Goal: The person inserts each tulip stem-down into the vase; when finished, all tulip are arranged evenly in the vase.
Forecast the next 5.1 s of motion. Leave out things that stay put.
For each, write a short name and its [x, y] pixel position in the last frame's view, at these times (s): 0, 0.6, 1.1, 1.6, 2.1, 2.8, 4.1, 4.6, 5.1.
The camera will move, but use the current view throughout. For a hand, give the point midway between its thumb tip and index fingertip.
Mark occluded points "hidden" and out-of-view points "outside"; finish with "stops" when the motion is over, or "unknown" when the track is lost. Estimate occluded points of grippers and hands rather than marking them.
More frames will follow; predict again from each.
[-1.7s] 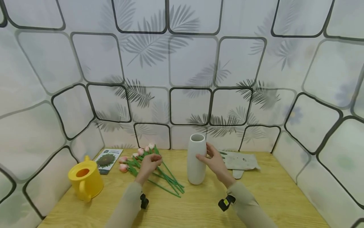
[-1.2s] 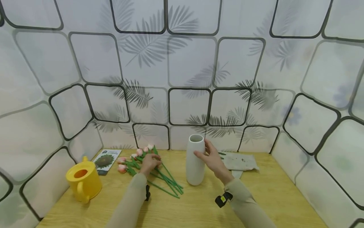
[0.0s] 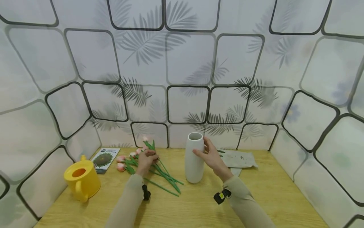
pale pink tulip: [155, 151] [153, 140] [148, 129] [147, 118] [151, 108] [163, 105] [197, 126] [199, 132] [198, 133]
left hand: [157, 153] [156, 140] [153, 128] [152, 117] [156, 109] [166, 108] [196, 129] [196, 132] [191, 131]

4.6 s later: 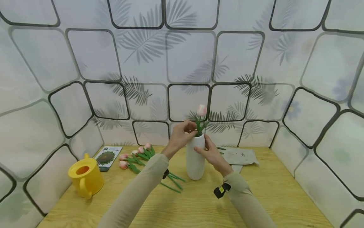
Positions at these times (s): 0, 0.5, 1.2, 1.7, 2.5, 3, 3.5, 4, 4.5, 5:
deeper pink tulip: [136, 171] [136, 171] [136, 171] [136, 171] [140, 172] [140, 172] [132, 158] [133, 144] [134, 131] [137, 116]
left hand: [197, 129] [192, 129] [173, 141] [159, 148] [145, 166] [145, 169] [139, 157] [139, 143] [140, 130] [144, 115]

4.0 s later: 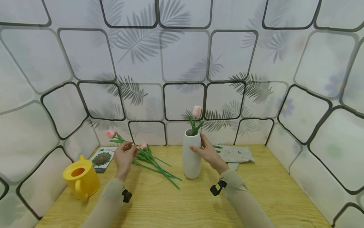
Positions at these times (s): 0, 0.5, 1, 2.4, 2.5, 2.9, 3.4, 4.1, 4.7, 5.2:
deeper pink tulip: [129, 144] [128, 131] [131, 116] [170, 108] [171, 108] [176, 110] [182, 117] [190, 125] stops
left hand: [136, 143] [136, 130] [139, 115] [176, 110] [176, 111] [180, 114] [186, 121] [189, 127] stops

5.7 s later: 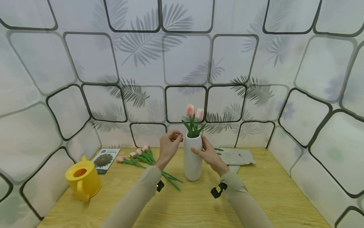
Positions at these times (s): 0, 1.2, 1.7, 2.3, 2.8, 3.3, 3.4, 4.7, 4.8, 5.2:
whitish pink tulip: [148, 160] [148, 160] [148, 160] [147, 159] [148, 159] [148, 159] [147, 159] [141, 143] [141, 142] [142, 134]
left hand: [182, 135] [157, 152] [154, 158] [151, 162] [152, 162] [153, 161] [153, 162] [145, 140] [144, 139] [146, 131]

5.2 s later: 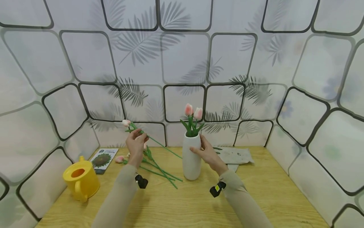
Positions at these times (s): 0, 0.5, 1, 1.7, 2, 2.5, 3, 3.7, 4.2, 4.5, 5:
whitish pink tulip: [140, 132] [138, 122] [142, 110] [159, 106] [166, 107] [178, 117] [182, 121] [187, 124] [187, 127] stops
left hand: [144, 131] [142, 121] [148, 109] [166, 108] [172, 111] [182, 121] [186, 125] [188, 128] [188, 129] [188, 130] [177, 133]

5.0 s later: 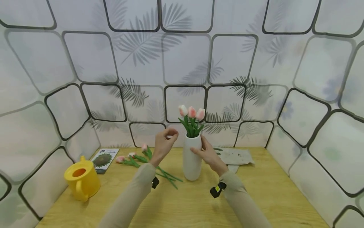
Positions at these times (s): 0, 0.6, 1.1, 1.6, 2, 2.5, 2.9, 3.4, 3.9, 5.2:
light pink tulip: [150, 156] [150, 156] [150, 156] [150, 156] [152, 157] [153, 157] [153, 155] [155, 148] [151, 136] [147, 109]
left hand: [178, 134] [161, 147] [155, 154] [154, 155] [153, 158] [152, 160] [153, 155] [153, 146] [151, 136] [151, 110]

